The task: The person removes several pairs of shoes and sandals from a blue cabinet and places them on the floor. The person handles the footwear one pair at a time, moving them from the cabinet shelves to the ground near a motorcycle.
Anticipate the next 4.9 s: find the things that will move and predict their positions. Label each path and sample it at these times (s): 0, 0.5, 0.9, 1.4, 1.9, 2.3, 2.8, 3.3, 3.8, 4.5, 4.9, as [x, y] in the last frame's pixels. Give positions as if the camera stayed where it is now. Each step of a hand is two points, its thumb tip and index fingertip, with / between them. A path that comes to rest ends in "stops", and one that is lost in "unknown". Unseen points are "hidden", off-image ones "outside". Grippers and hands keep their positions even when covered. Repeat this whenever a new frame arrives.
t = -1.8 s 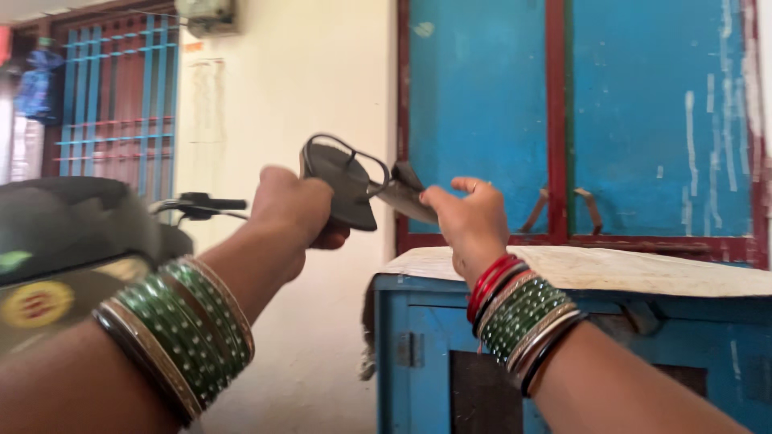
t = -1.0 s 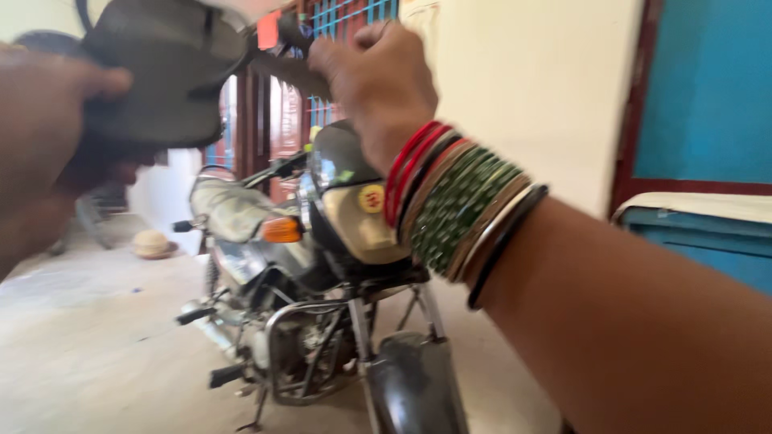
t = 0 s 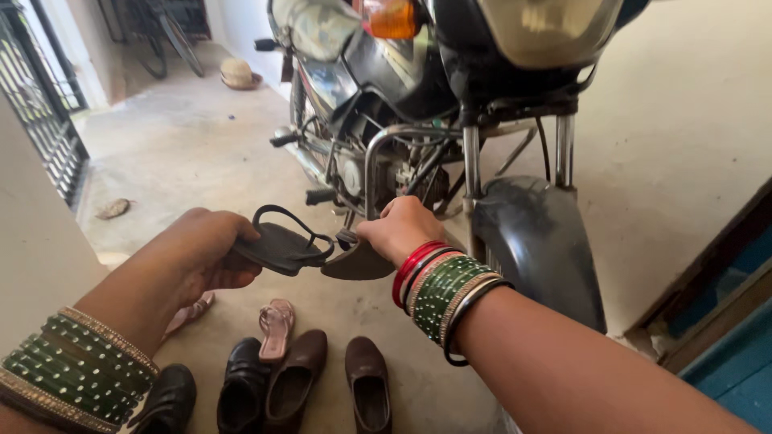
black flip-flop: [280, 245] [307, 349] [317, 379] hidden hidden hidden hidden hidden hidden hidden hidden
black flip-flop: [356, 259] [345, 358] [369, 372] hidden hidden hidden hidden hidden hidden hidden hidden
left hand: [251, 229]/[258, 241] [293, 279]/[269, 290] [378, 237]/[371, 247] [708, 212]/[669, 195] outside outside outside outside outside outside outside
right hand: [359, 233]/[382, 227] [349, 264]/[390, 248] [379, 226]/[406, 212] outside unknown

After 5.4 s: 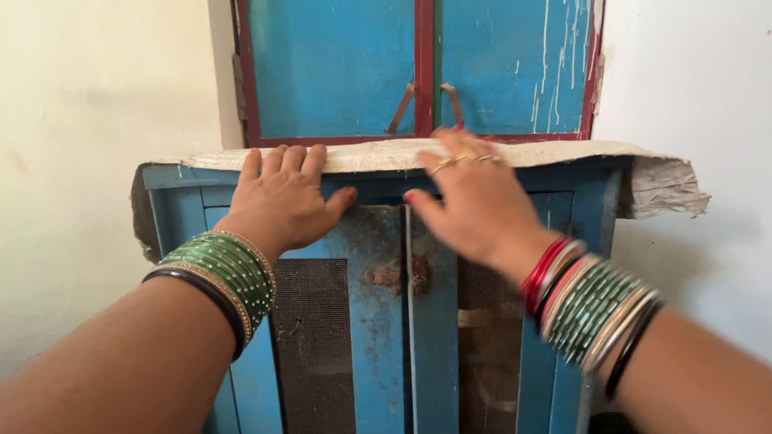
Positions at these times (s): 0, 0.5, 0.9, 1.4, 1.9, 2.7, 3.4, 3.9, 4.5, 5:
blue cabinet door with mesh panel: [314, 338] [314, 338] [307, 372] [268, 432] outside outside [236, 296] stops
blue cabinet door with mesh panel: [490, 335] [488, 349] [489, 367] [537, 388] [617, 387] [668, 392] [660, 338] stops
left hand: [352, 191]/[316, 145] [346, 190]/[320, 126] [370, 219]/[350, 193] [347, 179]/[313, 213] outside/[89, 211] outside [300, 355]/[289, 277] [282, 380]/[252, 328] [233, 429]/[202, 323] [202, 374]/[178, 266]
right hand: [413, 194]/[430, 154] [377, 228]/[397, 197] [383, 212]/[395, 186] [431, 194]/[475, 235] [574, 241]/[611, 237] [671, 286]/[689, 215] [432, 317]/[437, 225] [423, 349]/[429, 245] [434, 347]/[435, 224] [422, 297]/[426, 242]

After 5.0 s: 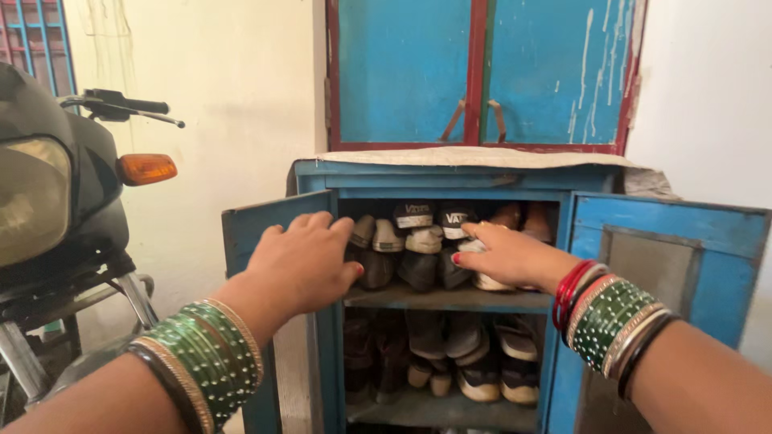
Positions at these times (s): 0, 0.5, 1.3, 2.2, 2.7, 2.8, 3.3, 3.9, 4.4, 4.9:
black Vans sneaker: [414, 215] [414, 215] [414, 215] [425, 229] [428, 232] [430, 235] [435, 235] [432, 232] [438, 229] [417, 219]
left hand: [358, 269]/[344, 225] [375, 248]/[364, 224] [415, 229]/[405, 192] [421, 253]/[408, 220] [435, 250]/[413, 227] [433, 252]/[415, 226] [431, 253]/[424, 222] [430, 254]/[421, 224] [431, 257]/[426, 225] [411, 255]/[407, 214]
right hand: [461, 260]/[467, 228] [451, 260]/[459, 225] [442, 233]/[452, 199] [453, 253]/[457, 232] [462, 257]/[459, 244] [462, 259]/[459, 243] [465, 262]/[461, 244] [465, 255]/[463, 238] [473, 266]/[474, 237] [465, 276]/[469, 232]

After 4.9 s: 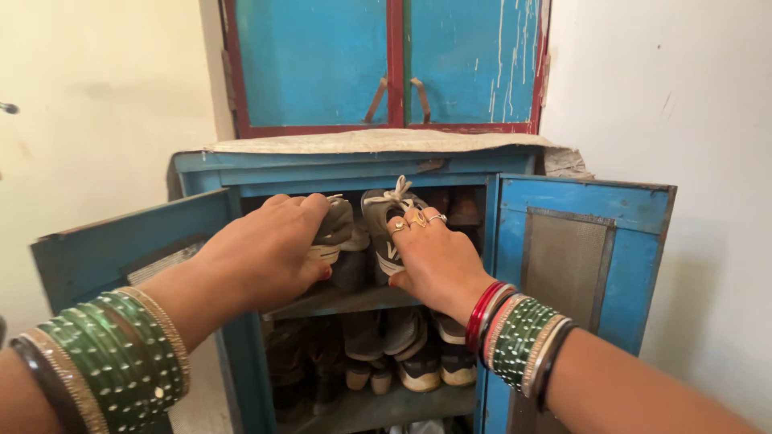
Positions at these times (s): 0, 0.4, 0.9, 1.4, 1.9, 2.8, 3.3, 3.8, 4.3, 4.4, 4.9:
black Vans sneaker: [332, 227] [290, 205] hidden hidden hidden hidden hidden hidden hidden hidden hidden
black Vans sneaker: [388, 223] [359, 217] outside hidden hidden hidden hidden hidden hidden hidden hidden
left hand: [329, 270]/[320, 219] [295, 249]/[279, 184] outside unknown
right hand: [396, 282]/[396, 232] [362, 274]/[365, 197] [117, 114]/outside unknown

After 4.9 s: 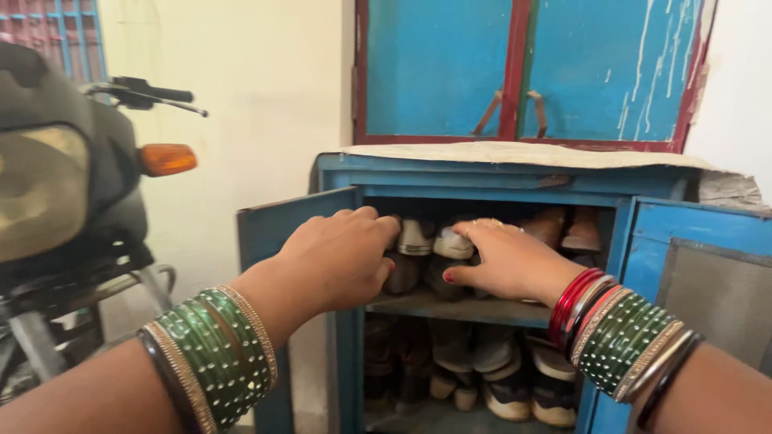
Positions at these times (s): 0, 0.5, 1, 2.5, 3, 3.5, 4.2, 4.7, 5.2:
white canvas sneaker with striped sole: [391, 229] hidden hidden [403, 237] [408, 228] [398, 202] [304, 225] hidden hidden
white canvas sneaker with striped sole: [415, 237] [415, 237] [422, 248] [421, 254] [428, 240] [426, 225] [415, 228] [54, 54] hidden
left hand: [388, 268]/[383, 242] [404, 245]/[401, 229] [403, 262]/[406, 240] [402, 263]/[406, 245] [398, 257]/[401, 237] [386, 257]/[394, 228] [346, 294]/[347, 228] outside unknown
right hand: [450, 279]/[457, 226] [439, 250]/[449, 217] [412, 264]/[422, 239] [421, 285]/[421, 254] [420, 264]/[430, 226] [424, 269]/[429, 225] [415, 299]/[419, 199] [170, 239]/[188, 27] outside

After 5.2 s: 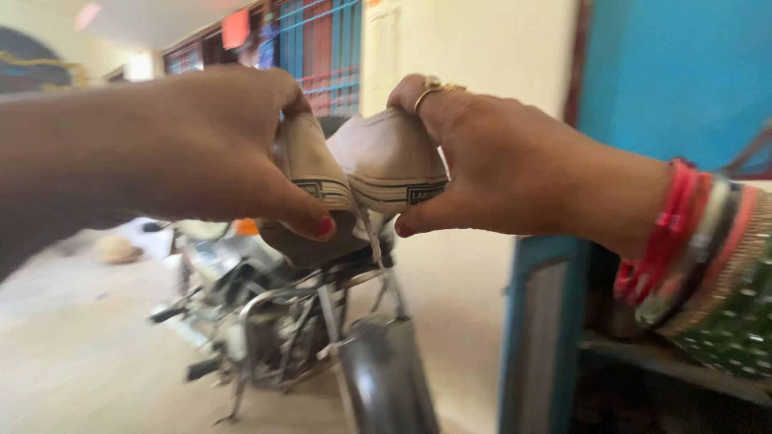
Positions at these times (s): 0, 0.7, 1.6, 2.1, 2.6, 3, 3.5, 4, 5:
white canvas sneaker with striped sole: [311, 187] [193, 372] hidden hidden hidden hidden hidden hidden hidden
white canvas sneaker with striped sole: [388, 163] [236, 344] outside outside hidden hidden hidden hidden hidden
grey sneaker with white heel: [739, 311] [739, 311] [739, 311] [739, 311] [739, 311] [739, 311] [739, 311] [765, 304] [745, 308]
left hand: [318, 232]/[284, 156] [186, 404]/[188, 340] outside/[188, 379] [285, 371]/[278, 318] [489, 291]/[481, 237] [651, 300]/[641, 253] [707, 309]/[688, 288] [764, 322]/[755, 289] [750, 345]/[745, 316]
right hand: [408, 232]/[408, 112] [241, 381]/[245, 318] outside/[231, 365] [300, 380]/[301, 295] [510, 297]/[514, 229] [671, 313]/[681, 255] [771, 340]/outside outside outside

